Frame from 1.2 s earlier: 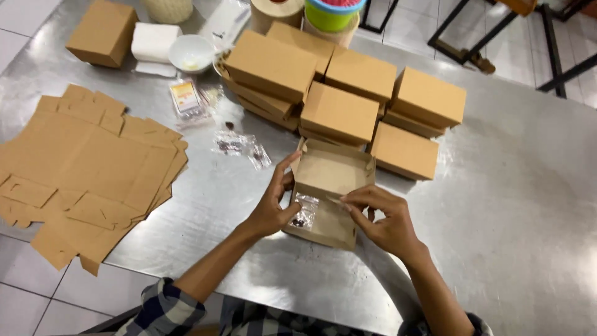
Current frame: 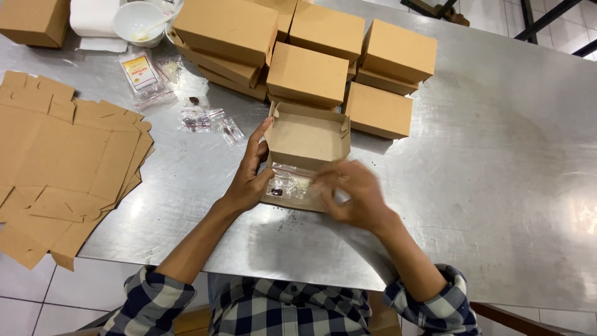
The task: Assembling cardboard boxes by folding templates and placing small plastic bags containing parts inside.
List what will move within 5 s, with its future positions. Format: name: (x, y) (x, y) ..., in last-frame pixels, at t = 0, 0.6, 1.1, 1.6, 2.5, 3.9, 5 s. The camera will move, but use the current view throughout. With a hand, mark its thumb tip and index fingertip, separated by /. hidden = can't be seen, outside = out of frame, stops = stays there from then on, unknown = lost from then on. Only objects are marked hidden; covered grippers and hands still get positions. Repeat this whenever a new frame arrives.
brown cardboard box with hinged lid: (306, 157) (305, 161) (298, 162) (300, 151) (278, 166) (290, 163) (384, 109)
small clear plastic bag of parts: (290, 185) (278, 192) (278, 192) (278, 192) hidden hidden hidden
left hand: (267, 172)/(266, 125) (271, 137)/(266, 120) (262, 120)/(260, 118) (279, 191)/(230, 141) (303, 207)/(261, 166) (290, 199)/(288, 156) (259, 149)/(261, 140)
right hand: (316, 186)/(314, 183) (351, 156)/(355, 128) (341, 165)/(353, 131) (337, 168)/(352, 135) (311, 197)/(309, 168) (301, 189)/(297, 154) (399, 149)/(406, 104)

